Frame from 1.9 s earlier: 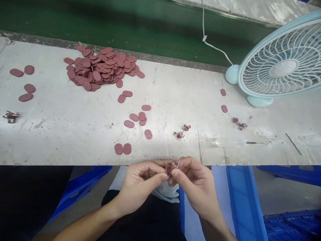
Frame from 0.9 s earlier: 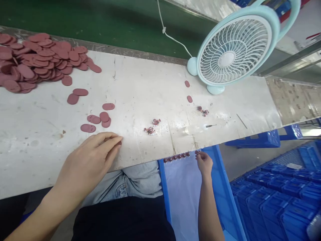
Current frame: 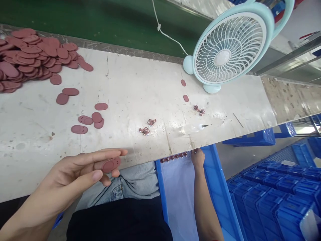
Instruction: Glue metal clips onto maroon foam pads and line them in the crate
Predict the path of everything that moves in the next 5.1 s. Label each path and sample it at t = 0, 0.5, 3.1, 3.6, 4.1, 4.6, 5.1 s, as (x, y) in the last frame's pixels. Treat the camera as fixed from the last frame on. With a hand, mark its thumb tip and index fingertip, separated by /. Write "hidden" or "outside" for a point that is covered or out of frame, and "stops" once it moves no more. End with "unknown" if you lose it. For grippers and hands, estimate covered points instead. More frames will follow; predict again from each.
maroon oval foam pad: (111, 165) (110, 170) (127, 176) (127, 176) (126, 173) (122, 172) (118, 170)
left hand: (105, 169)/(117, 154) (109, 170)/(117, 157) (128, 175)/(133, 167) (128, 175)/(133, 166) (127, 173)/(132, 165) (123, 170)/(129, 160) (118, 170)/(123, 160)
right hand: (191, 148)/(194, 146) (219, 147)/(208, 146) unknown

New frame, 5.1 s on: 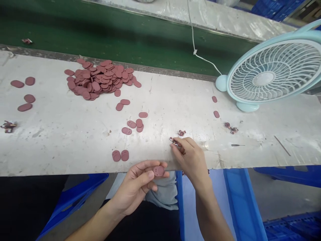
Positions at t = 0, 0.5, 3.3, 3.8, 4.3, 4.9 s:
maroon oval foam pad: (116, 156) (116, 156) hidden (110, 159) (113, 154) hidden
maroon and silver metal clip: (176, 143) (166, 171) hidden hidden hidden hidden
maroon and silver metal clip: (27, 42) (27, 42) (27, 42) (27, 42) (27, 42) (117, 43)
right hand: (174, 144)/(173, 139) (167, 177)/(167, 176) (220, 169)/(223, 169) (230, 165)/(226, 168) (139, 130)/(141, 140) (119, 48)/(122, 46)

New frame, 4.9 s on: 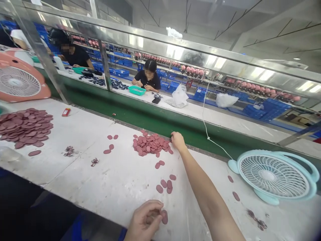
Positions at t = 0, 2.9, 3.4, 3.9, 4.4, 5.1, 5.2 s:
clear glue bottle: hidden hidden hidden outside (241, 230) stops
maroon oval foam pad: hidden outside outside (191, 240) (179, 225) (162, 201) (162, 202)
maroon and silver metal clip: (172, 135) (205, 206) stops
maroon and silver metal clip: (114, 114) (114, 114) (114, 114) (114, 114) (114, 114) (166, 131) (166, 132)
left hand: (161, 215)/(163, 209) outside/(193, 234) (190, 240)/(193, 234) (189, 239)/(192, 232) (175, 224)/(179, 217) (160, 198)/(163, 196) (160, 198)/(163, 196)

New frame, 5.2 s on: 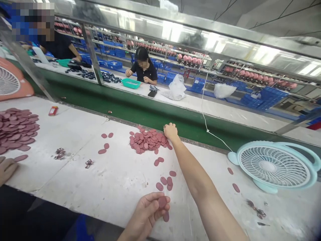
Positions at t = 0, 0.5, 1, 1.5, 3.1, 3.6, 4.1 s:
maroon oval foam pad: (162, 202) (164, 207) (178, 223) (183, 225) outside outside outside
maroon and silver metal clip: (165, 127) (179, 197) (184, 218) (187, 222) outside outside outside
left hand: (159, 199)/(163, 195) (162, 205)/(164, 200) (174, 227)/(174, 215) (178, 231)/(177, 233) unknown
right hand: (162, 126)/(165, 124) (177, 200)/(175, 195) (181, 228)/(177, 219) (187, 232)/(182, 221) outside outside outside

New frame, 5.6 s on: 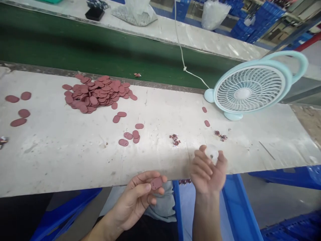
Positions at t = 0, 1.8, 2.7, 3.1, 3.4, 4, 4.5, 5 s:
clear glue bottle: (211, 155) (211, 190) hidden hidden (214, 148) stops
maroon oval foam pad: (156, 183) (159, 184) (137, 166) (126, 167) (126, 170) (152, 183) (155, 183) (156, 183)
maroon and silver metal clip: (137, 75) (137, 75) (174, 68) (165, 89) (149, 128) (155, 181) (158, 181) (159, 181)
left hand: (154, 184)/(159, 175) (157, 184)/(162, 174) (135, 165)/(139, 159) (124, 165)/(128, 158) (125, 170)/(128, 161) (147, 187)/(147, 176) (151, 188)/(152, 193) (152, 188)/(153, 193)
right hand: (220, 152)/(211, 146) (205, 190)/(198, 174) (174, 73)/(177, 72) (171, 69)/(177, 68) (156, 129)/(154, 128) (155, 186)/(152, 182) (159, 187)/(154, 182) (160, 187)/(155, 182)

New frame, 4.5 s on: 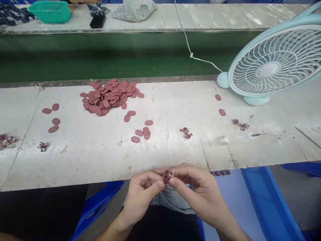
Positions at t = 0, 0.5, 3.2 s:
maroon oval foam pad: (135, 139) (135, 139) (141, 172)
left hand: (164, 181)/(165, 186) (165, 182)/(167, 186) (140, 166)/(139, 163)
right hand: (171, 180)/(166, 176) (172, 180)/(167, 175) (273, 174)/(243, 165)

